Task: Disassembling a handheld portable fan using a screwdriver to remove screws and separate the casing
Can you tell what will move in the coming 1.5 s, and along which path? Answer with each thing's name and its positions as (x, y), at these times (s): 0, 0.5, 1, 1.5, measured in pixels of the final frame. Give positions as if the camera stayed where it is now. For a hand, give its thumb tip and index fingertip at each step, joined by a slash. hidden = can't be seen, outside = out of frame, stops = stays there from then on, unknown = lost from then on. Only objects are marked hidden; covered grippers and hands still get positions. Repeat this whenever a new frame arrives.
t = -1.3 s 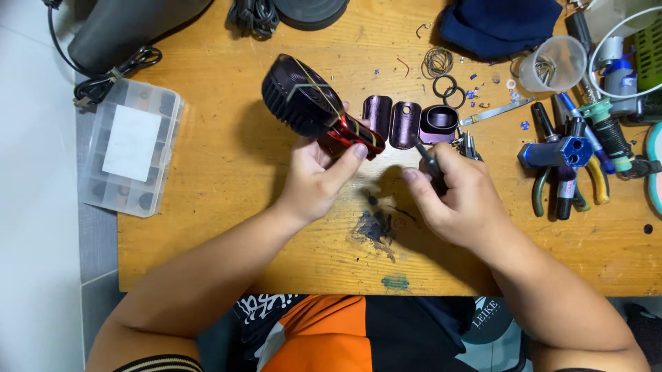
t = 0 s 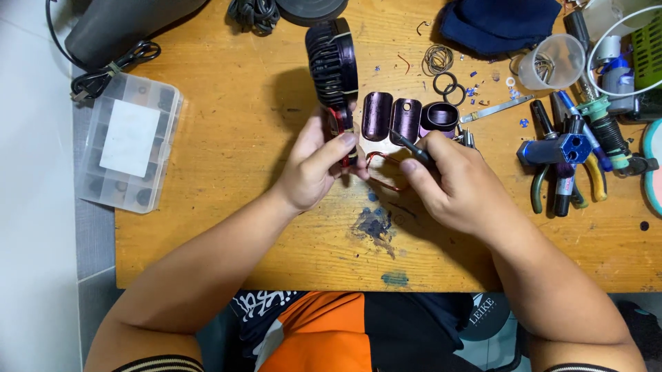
black and red handheld fan: (335, 88) (376, 112) (380, 104) (389, 109)
small dark screwdriver: (417, 153) (404, 163) stops
left hand: (350, 142)/(354, 109) (363, 156)/(371, 145) (367, 151)/(367, 125) (371, 155)/(366, 115)
right hand: (407, 167)/(418, 159) (405, 173)/(398, 146) (409, 174)/(394, 155) (413, 171)/(397, 155)

